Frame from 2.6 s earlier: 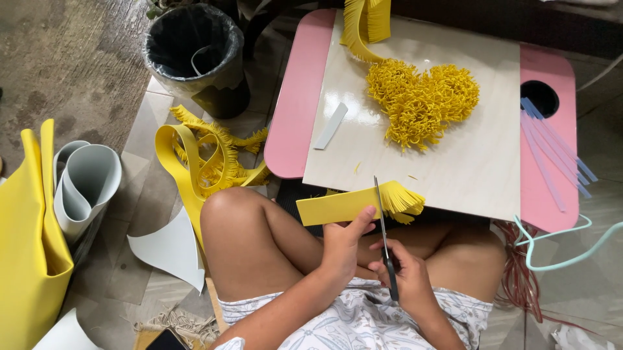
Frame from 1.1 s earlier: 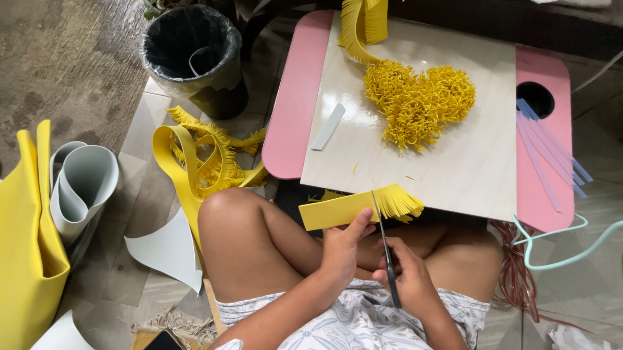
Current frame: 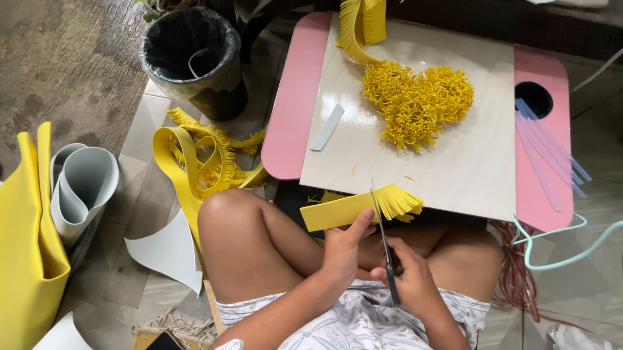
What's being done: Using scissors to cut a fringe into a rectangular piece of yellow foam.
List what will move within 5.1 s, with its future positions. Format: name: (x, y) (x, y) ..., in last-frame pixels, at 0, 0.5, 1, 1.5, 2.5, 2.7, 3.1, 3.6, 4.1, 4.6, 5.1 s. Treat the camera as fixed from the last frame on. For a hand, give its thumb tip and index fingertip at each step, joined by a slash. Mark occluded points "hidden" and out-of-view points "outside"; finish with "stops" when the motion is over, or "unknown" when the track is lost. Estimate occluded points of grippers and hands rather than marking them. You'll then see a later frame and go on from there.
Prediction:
right hand: (368, 272)/(377, 247) (369, 271)/(381, 245) (370, 272)/(381, 248) (370, 271)/(380, 252) (381, 269)/(375, 251) (372, 270)/(379, 249) (373, 270)/(377, 249) (375, 270)/(379, 248) stops

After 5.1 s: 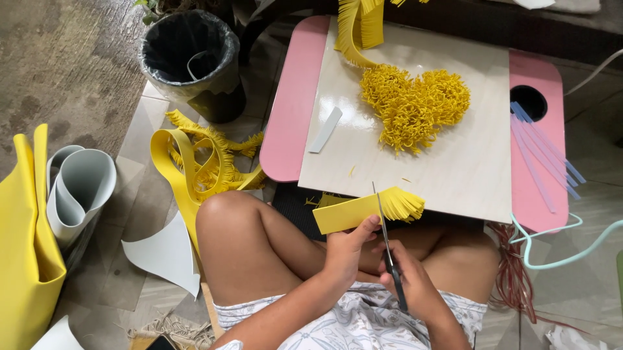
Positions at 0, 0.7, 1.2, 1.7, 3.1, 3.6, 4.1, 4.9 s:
partly fringed yellow foam strip: (369, 209) (371, 208) (372, 208) (372, 209) (374, 210) (383, 223) stops
left hand: (373, 219)/(375, 217) (371, 219)/(370, 212) (372, 220)/(371, 213) (373, 222)/(370, 214) (374, 222)/(372, 217) (381, 230)/(377, 238) (377, 229)/(374, 238) (375, 228)/(374, 237)
right hand: (378, 273)/(376, 251) (377, 271)/(380, 250) (375, 272)/(380, 250) (376, 272)/(378, 251) (373, 269)/(378, 259) (391, 265)/(380, 245) (384, 262)/(374, 237) (380, 259)/(373, 237)

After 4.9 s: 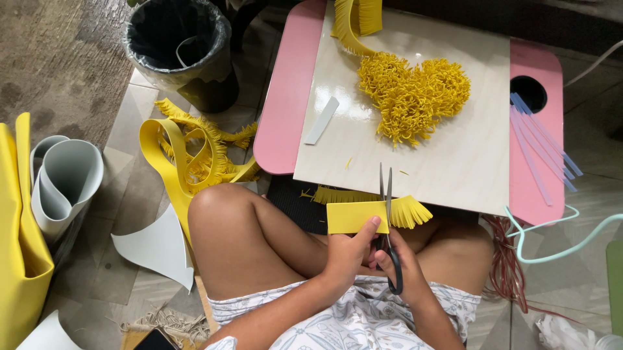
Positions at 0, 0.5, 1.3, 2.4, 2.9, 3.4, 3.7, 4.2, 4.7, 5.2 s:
black-handled scissors: (387, 232) (380, 233) (392, 250) (394, 270) (388, 273) (383, 265) (380, 258) (380, 256) (387, 247) (388, 244)
partly fringed yellow foam strip: (379, 216) (370, 213) (350, 194) (353, 194) (352, 194) (356, 199) (365, 206) (361, 205) (371, 215) (375, 218)
left hand: (373, 222)/(372, 231) (371, 218)/(368, 229) (349, 194)/(344, 187) (360, 205)/(359, 199) (358, 204)/(356, 200) (362, 210)/(357, 204) (370, 218)/(366, 213) (366, 215)/(364, 210) (380, 226)/(374, 218) (380, 226)/(382, 231)
right hand: (377, 253)/(370, 231) (377, 259)/(368, 238) (391, 266)/(376, 249) (398, 289)/(381, 278) (390, 292)/(374, 282) (385, 281)/(365, 269) (380, 270)/(362, 259) (381, 271)/(363, 258) (385, 264)/(371, 247) (386, 262)/(372, 248)

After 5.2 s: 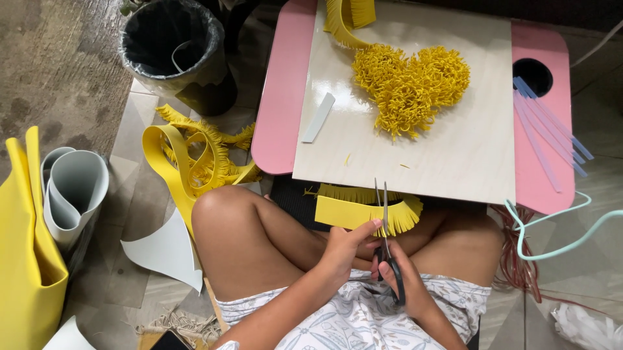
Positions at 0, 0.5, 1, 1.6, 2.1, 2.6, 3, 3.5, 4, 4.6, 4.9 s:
black-handled scissors: (385, 242) (386, 241) (386, 240) (389, 238) (391, 234) (381, 235) (376, 235) (407, 240) (388, 262) (379, 234) (379, 232)
partly fringed yellow foam strip: (369, 216) (372, 218) (370, 217) (374, 216) (377, 219) (374, 216) (365, 220) (382, 210) (362, 184) (365, 195) (366, 196)
left hand: (374, 224)/(377, 229) (379, 227)/(381, 229) (377, 225)/(379, 231) (375, 226)/(378, 225) (347, 218)/(346, 211) (356, 235)/(345, 200) (352, 228)/(347, 215) (375, 217)/(372, 215) (353, 192)/(351, 186) (361, 205)/(363, 203) (361, 206)/(363, 203)
right hand: (382, 260)/(369, 246) (381, 258)/(371, 244) (377, 259)/(371, 247) (380, 257)/(374, 243) (373, 261)/(397, 242) (370, 264)/(371, 234) (371, 264)/(375, 235) (405, 271)/(403, 229) (381, 293)/(372, 267) (371, 259)/(363, 234) (368, 256)/(364, 235)

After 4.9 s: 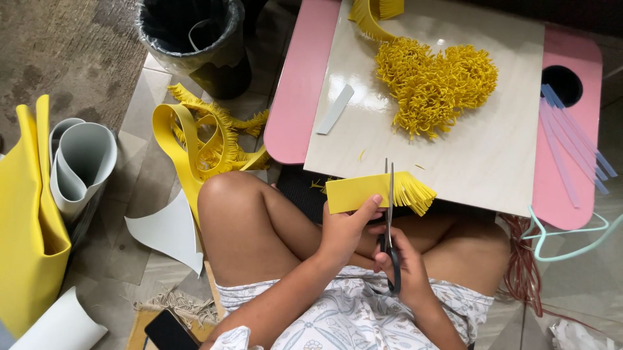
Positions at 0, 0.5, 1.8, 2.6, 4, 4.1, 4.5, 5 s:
black-handled scissors: (389, 229) (389, 229) (388, 231) (389, 232) (405, 229) (403, 229) (403, 227) (392, 236)
partly fringed yellow foam strip: (381, 191) (380, 190) (380, 189) (381, 188) (398, 209) (398, 209) (397, 207) (383, 187)
left hand: (376, 200)/(376, 198) (375, 200)/(376, 198) (376, 199)/(377, 195) (378, 199)/(379, 195) (382, 211)/(380, 211) (381, 210)/(379, 211) (381, 210)/(379, 211) (368, 190)/(366, 187)
right hand: (376, 252)/(373, 230) (374, 253)/(375, 234) (372, 257)/(374, 235) (372, 258)/(376, 239) (397, 254)/(384, 230) (395, 254)/(385, 231) (394, 252)/(385, 230) (386, 259)/(376, 236)

